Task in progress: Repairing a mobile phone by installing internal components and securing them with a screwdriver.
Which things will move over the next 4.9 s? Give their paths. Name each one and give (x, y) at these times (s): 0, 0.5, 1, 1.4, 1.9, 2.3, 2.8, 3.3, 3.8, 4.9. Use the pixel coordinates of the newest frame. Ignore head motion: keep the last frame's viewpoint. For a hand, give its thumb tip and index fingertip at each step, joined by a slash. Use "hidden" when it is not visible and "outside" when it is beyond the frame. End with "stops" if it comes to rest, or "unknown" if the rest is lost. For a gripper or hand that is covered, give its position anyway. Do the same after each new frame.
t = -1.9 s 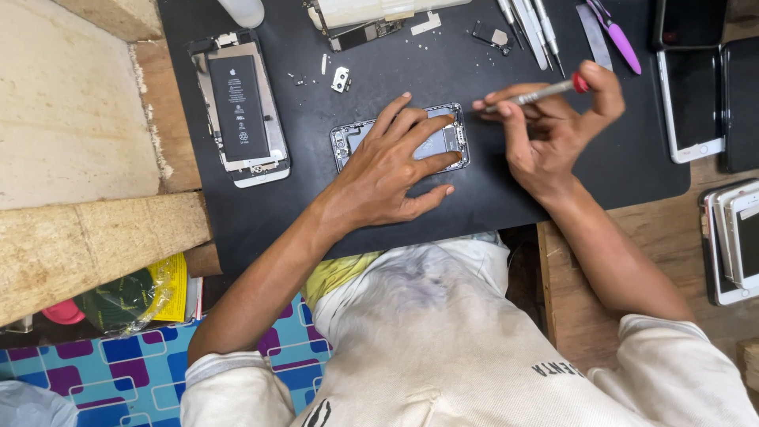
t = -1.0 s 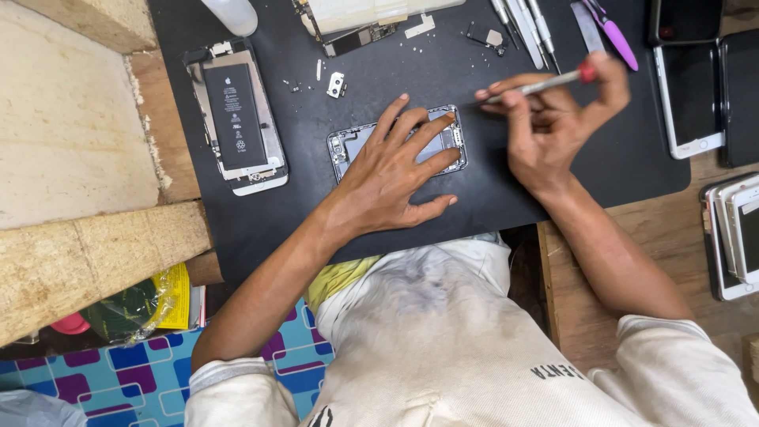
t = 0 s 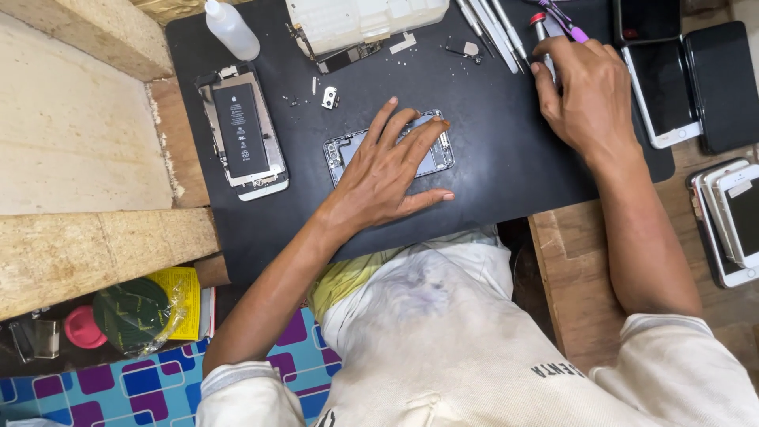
red-capped precision screwdriver: (548, 57) (536, 57) (531, 64) stops
small black and silver speaker module: (465, 49) (465, 49) (465, 49) (465, 49) (465, 49) (465, 49) (465, 49) (465, 49) (464, 48) (432, 131)
left hand: (458, 196)/(445, 124) (424, 179)/(403, 109) (402, 199)/(377, 147) (416, 187)/(392, 137) (412, 192)/(392, 139) (388, 203)/(362, 156) (386, 200)/(348, 148) (381, 193)/(336, 141) (381, 194)/(332, 139) (411, 141)/(418, 137)
right hand: (541, 66)/(541, 57) (531, 73)/(532, 53) (440, 150)/(435, 121) (438, 154)/(435, 121) (444, 153)/(435, 119) (450, 152)/(443, 136) (439, 160)/(435, 120) (488, 84)/(489, 65) (466, 55)/(470, 38) (441, 136)/(453, 128)

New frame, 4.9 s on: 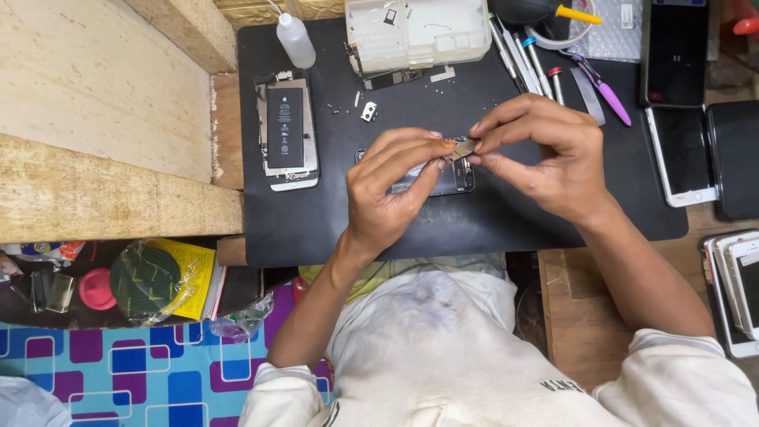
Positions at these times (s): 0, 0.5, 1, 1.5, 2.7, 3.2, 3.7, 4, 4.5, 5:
small black and silver speaker module: (460, 148) (452, 146) (447, 140) (443, 135) (445, 143) stops
left hand: (440, 154)/(448, 151) (441, 156)/(440, 154) (437, 144)/(432, 143) (439, 135)/(433, 127) (427, 149)/(432, 140) (427, 149)/(433, 145) (426, 148)/(433, 142) (430, 149)/(434, 146) stops
right hand: (467, 155)/(479, 149) (468, 137)/(477, 133) (445, 170)/(459, 136) (460, 155)/(457, 127) (461, 157)/(455, 138) (478, 154)/(473, 144) (475, 160)/(468, 153) (477, 159)/(469, 153) (478, 161)/(472, 152) (473, 160)/(464, 149)

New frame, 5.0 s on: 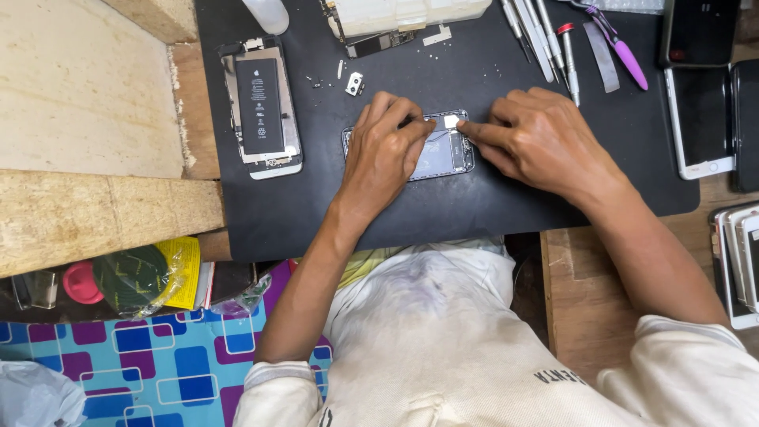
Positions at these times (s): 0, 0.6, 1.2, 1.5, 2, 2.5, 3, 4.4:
left hand: (430, 128)/(433, 122) (431, 148)/(425, 132) (443, 167)/(425, 132) (445, 172)/(424, 131) (438, 194)/(422, 131) (442, 198)/(423, 134) (441, 200)/(422, 133) (443, 196)/(422, 126)
right hand: (474, 138)/(464, 126) (471, 135)/(470, 134) (470, 133)/(467, 134) (462, 134)/(457, 134) (479, 124)/(472, 124) (472, 126)/(466, 126) (472, 121)/(464, 120) (572, 76)/(576, 82)

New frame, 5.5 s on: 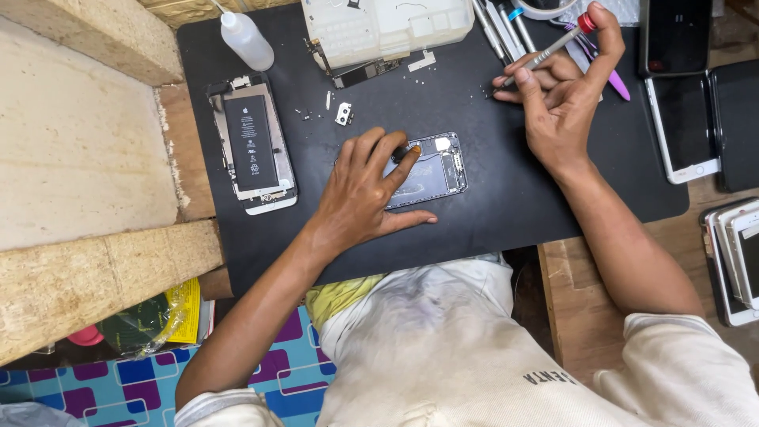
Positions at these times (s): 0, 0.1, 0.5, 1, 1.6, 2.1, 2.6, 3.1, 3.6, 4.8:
red-capped precision screwdriver: (537, 61) (541, 58) (543, 60) (544, 59) (505, 107) (489, 123) (483, 127) (477, 138) (471, 142) (465, 142)
right hand: (520, 67)/(594, 16) (521, 63)/(598, 14) (526, 61)/(604, 13) (528, 61)/(606, 13) (489, 112)/(562, 60) (471, 133)/(522, 93) (469, 136)/(514, 98) (465, 145)/(505, 105) (454, 148)/(487, 120) (457, 146)/(477, 114)

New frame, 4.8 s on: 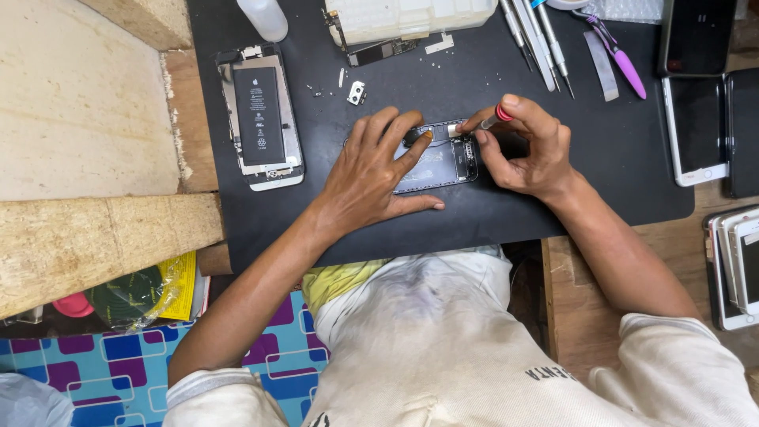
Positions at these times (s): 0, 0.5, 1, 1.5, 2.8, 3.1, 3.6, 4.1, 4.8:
red-capped precision screwdriver: (486, 123) (491, 125) (490, 125) (490, 121) (570, 35) (568, 34) (572, 33) (570, 37) (517, 98)
right hand: (474, 129)/(500, 95) (473, 126)/(506, 101) (472, 128)/(505, 109) (470, 125)/(502, 100) (550, 37)/(643, 4) (548, 35)/(636, 0) (557, 27)/outside (563, 28)/(654, 2) (494, 103)/(553, 74)

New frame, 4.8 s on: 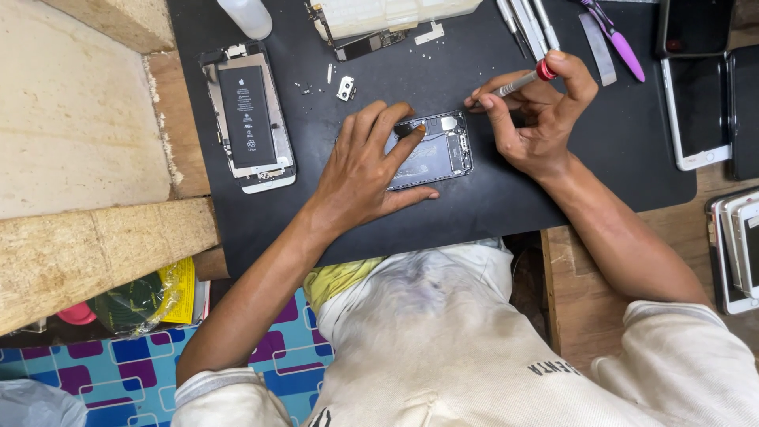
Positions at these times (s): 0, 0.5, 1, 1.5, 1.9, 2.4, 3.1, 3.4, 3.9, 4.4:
red-capped precision screwdriver: (508, 89) (503, 90) (491, 95) (481, 105) (486, 99) (501, 95) (505, 88) (499, 88) (491, 91) (559, 34)
right hand: (485, 95)/(543, 63) (482, 96)/(539, 63) (480, 104)/(520, 72) (467, 110)/(500, 89) (478, 102)/(504, 78) (470, 93)/(521, 73) (485, 93)/(538, 59) (482, 96)/(530, 60) (476, 97)/(512, 67) (541, 32)/outside

